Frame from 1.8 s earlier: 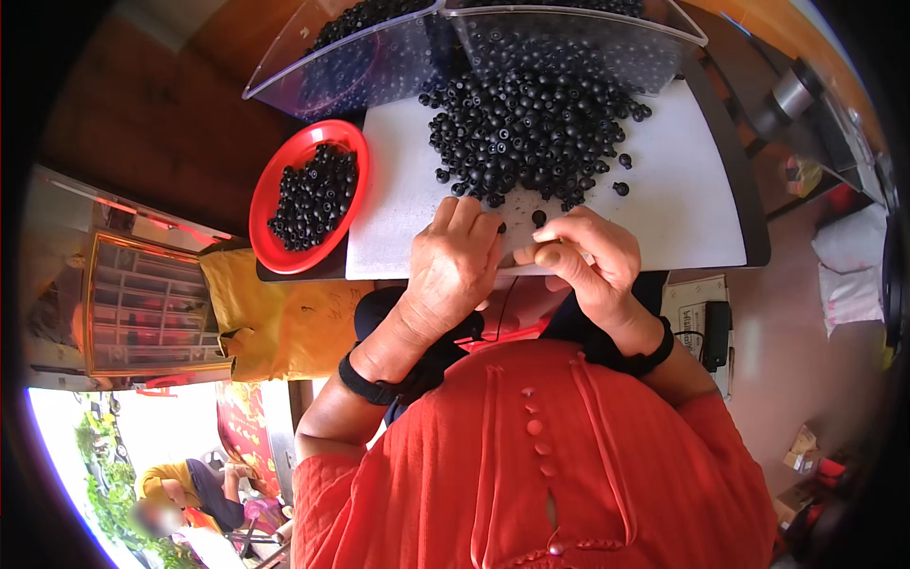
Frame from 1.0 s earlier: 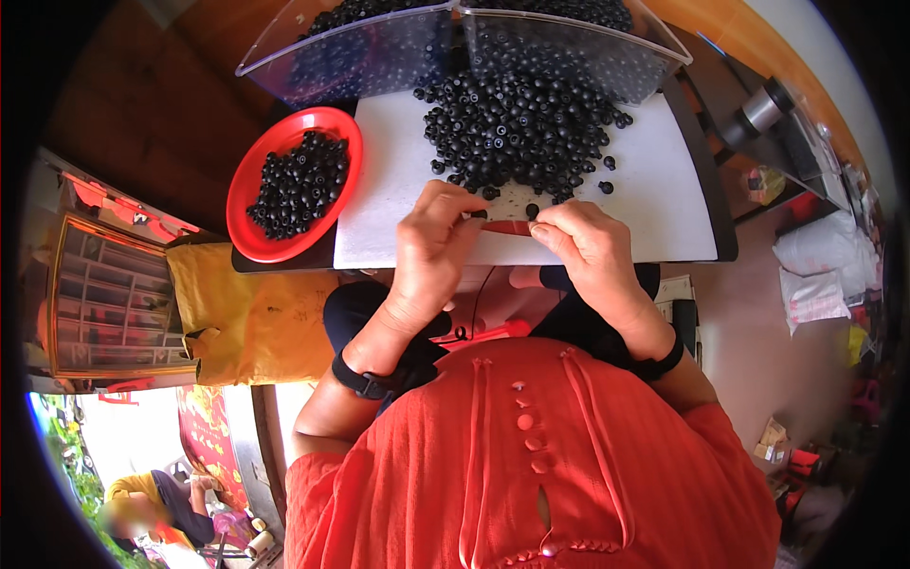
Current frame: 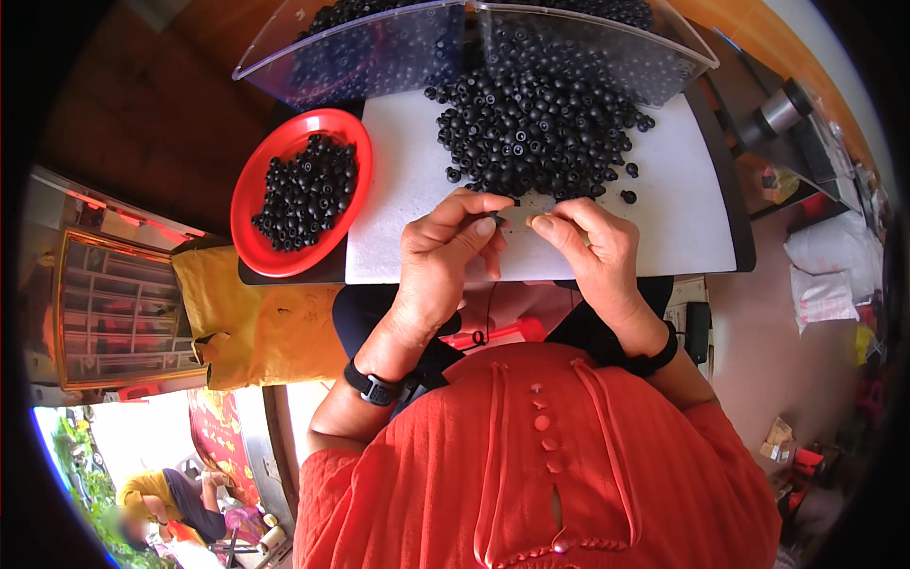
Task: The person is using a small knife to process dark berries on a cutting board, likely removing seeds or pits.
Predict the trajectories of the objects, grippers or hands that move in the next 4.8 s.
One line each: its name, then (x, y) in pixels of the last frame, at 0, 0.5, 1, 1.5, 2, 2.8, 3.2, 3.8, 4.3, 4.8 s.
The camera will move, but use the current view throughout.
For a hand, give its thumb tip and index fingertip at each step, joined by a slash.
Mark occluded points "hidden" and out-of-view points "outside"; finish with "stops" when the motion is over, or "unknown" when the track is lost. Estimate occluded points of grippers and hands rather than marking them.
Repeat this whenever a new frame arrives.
small knife: (532, 220) (526, 223) (517, 228) (560, 237) (581, 230) (583, 241) (567, 237) (525, 227) (535, 225) (533, 226)
dark round berry: (554, 221) (554, 221) (554, 221) (554, 221) (554, 221) (541, 234) (525, 235) (502, 237) (503, 231) (498, 230)
left hand: (490, 224)/(508, 206) (483, 226)/(503, 206) (477, 223)/(497, 209) (301, 181)/(308, 158) (539, 223)/(539, 210) (521, 247)/(527, 234) (511, 239)/(520, 224) (488, 237)/(494, 214) (493, 237)/(498, 213) (491, 236)/(502, 205)
right hand: (537, 219)/(550, 222) (531, 219)/(552, 228) (522, 227)/(546, 232) (566, 237)/(569, 233) (595, 229)/(591, 226) (586, 238)/(587, 230) (579, 236)/(578, 232) (529, 225)/(540, 234) (541, 223)/(550, 233) (540, 223)/(554, 232)

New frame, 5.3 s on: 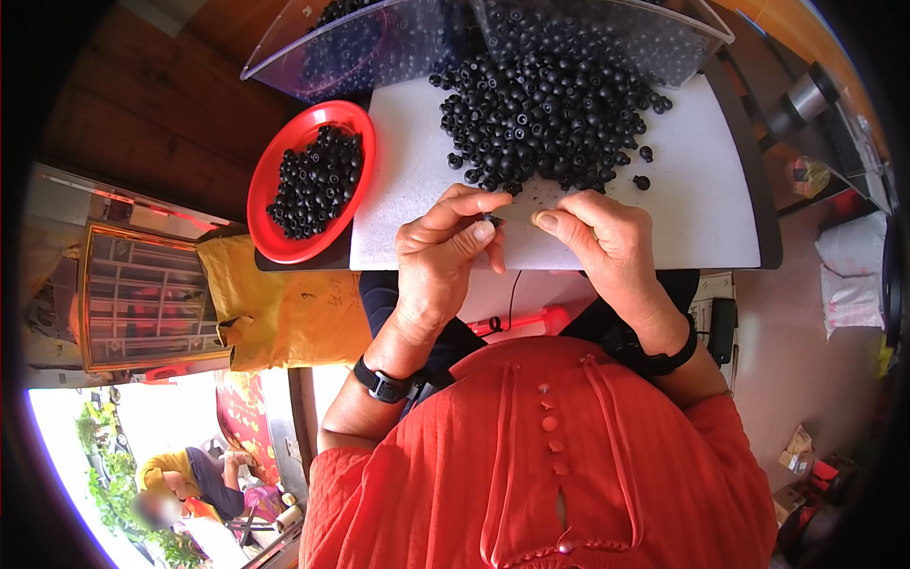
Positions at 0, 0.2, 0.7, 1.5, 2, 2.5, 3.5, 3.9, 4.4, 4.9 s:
small knife: (536, 218) (533, 218) (541, 213) (529, 245) (700, 202) (705, 206) (680, 206) (664, 198) (652, 199) (647, 201)
left hand: (490, 226)/(504, 197) (489, 226)/(502, 200) (484, 221)/(502, 195) (323, 189)/(328, 156) (606, 194)/(639, 177) (626, 179)/(638, 178) (611, 191)/(615, 181) (599, 203)/(606, 181) (576, 213)/(583, 190) (557, 225)/(572, 192)
right hand: (541, 215)/(557, 221) (537, 218)/(561, 223) (546, 212)/(560, 220) (535, 242)/(556, 237) (711, 206)/(695, 204) (714, 209)/(700, 204) (691, 209)/(680, 206) (678, 204)/(671, 201) (661, 201)/(658, 199) (655, 203)/(655, 204)

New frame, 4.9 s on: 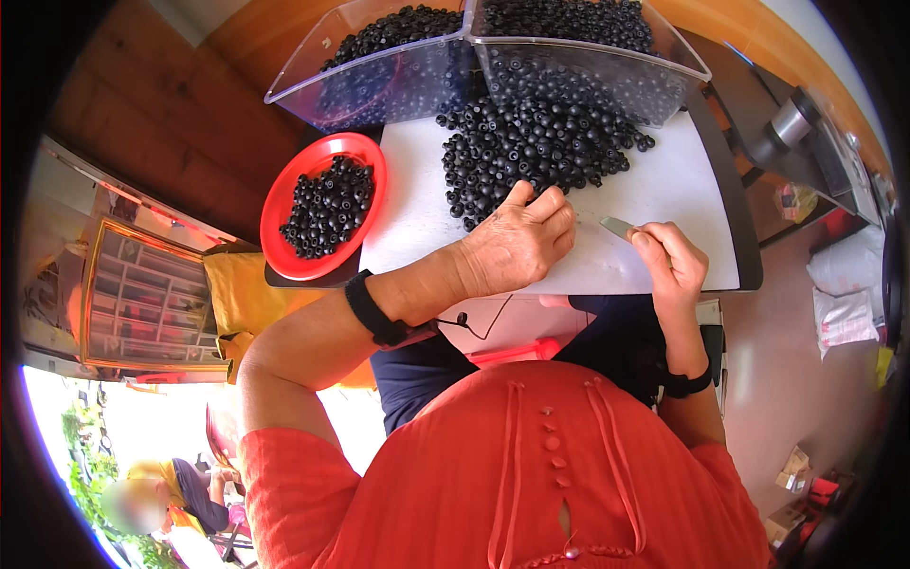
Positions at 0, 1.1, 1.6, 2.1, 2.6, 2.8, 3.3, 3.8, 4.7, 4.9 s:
small knife: (630, 232) (630, 240) (632, 237) (592, 238) (561, 252) (561, 250) (625, 227) (647, 235) (549, 242) (541, 244)
left hand: (547, 256)/(561, 225) (356, 265)/(421, 257) (347, 307)/(368, 337) (496, 260)/(497, 244) (481, 261)/(481, 250) (481, 255)/(481, 244) (488, 261)/(486, 250) (493, 260)/(490, 248) stops
right hand: (637, 234)/(638, 235) (640, 238)/(641, 236) (641, 236)/(644, 233) (603, 237)/(599, 238) (567, 252)/(573, 243) (566, 250)/(572, 241) (630, 222)/(612, 192) (656, 234)/(635, 229) (558, 245)/(559, 236) (550, 247)/(555, 237)

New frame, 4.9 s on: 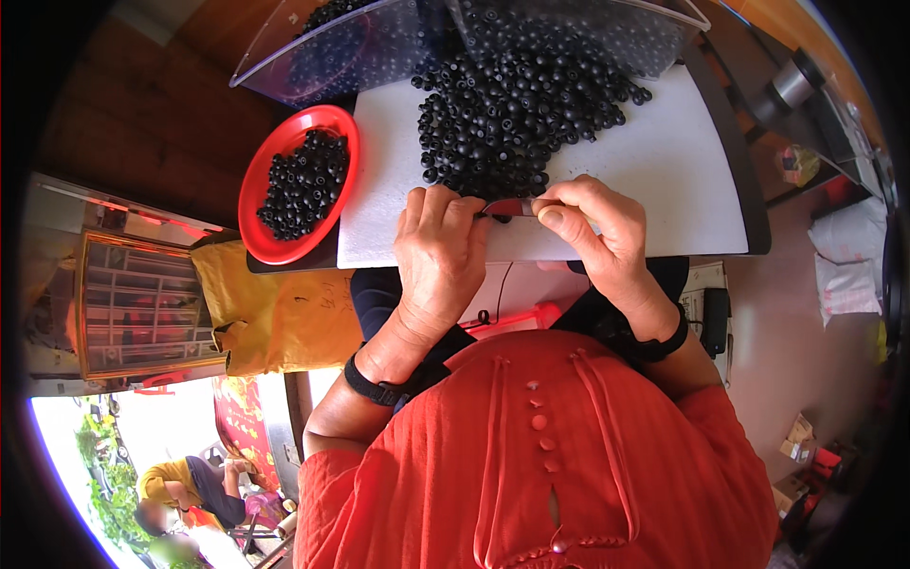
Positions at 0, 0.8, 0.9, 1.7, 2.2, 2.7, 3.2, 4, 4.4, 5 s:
left hand: (478, 220)/(477, 208) (467, 224)/(464, 204) (470, 218)/(464, 200) (473, 218)/(480, 191) (478, 219)/(486, 189) (468, 215)/(481, 187) (467, 220)/(475, 189) (464, 217)/(476, 188) stops

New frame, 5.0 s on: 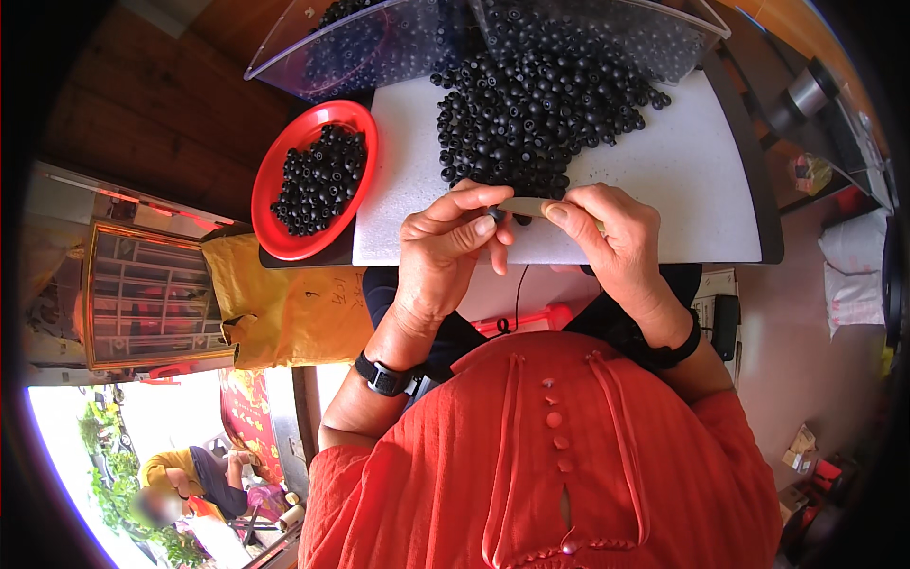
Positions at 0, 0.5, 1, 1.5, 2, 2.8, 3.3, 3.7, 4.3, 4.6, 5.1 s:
small knife: (545, 208) (544, 210) (541, 213) (541, 213) (540, 216) (565, 230) (591, 222) (587, 226) (582, 224) (565, 220) (551, 204)
dark round berry: (495, 215) (493, 217) (492, 218) (495, 218) (494, 216) (388, 182) hidden hidden hidden hidden hidden
left hand: (488, 218)/(502, 188) (488, 218)/(505, 194) (485, 218)/(499, 200) (488, 216)/(505, 198) (488, 216)/(504, 197) (376, 194)/(383, 170) (488, 220)/(499, 202) (511, 234)/(528, 218) (518, 231)/(534, 210) (507, 231)/(514, 208) (498, 224)/(508, 201)
right hand: (550, 205)/(567, 211) (549, 207)/(566, 212) (544, 211)/(562, 210) (542, 213)/(565, 211) (543, 215)/(564, 213) (568, 225)/(580, 218) (594, 219)/(598, 213) (593, 224)/(598, 212) (589, 219)/(595, 210) (572, 217)/(578, 213) (556, 206)/(567, 213)

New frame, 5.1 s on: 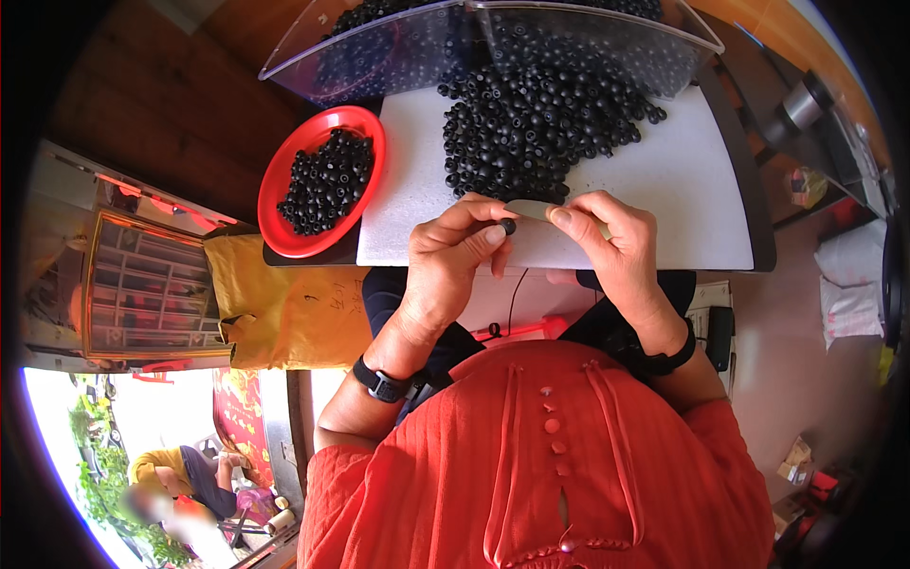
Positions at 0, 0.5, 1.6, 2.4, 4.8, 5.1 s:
left hand: (499, 229)/(510, 208) (494, 225)/(508, 196) (316, 175)/(319, 148) (449, 225)/(448, 212) (492, 224)/(505, 196) (491, 224)/(508, 197)

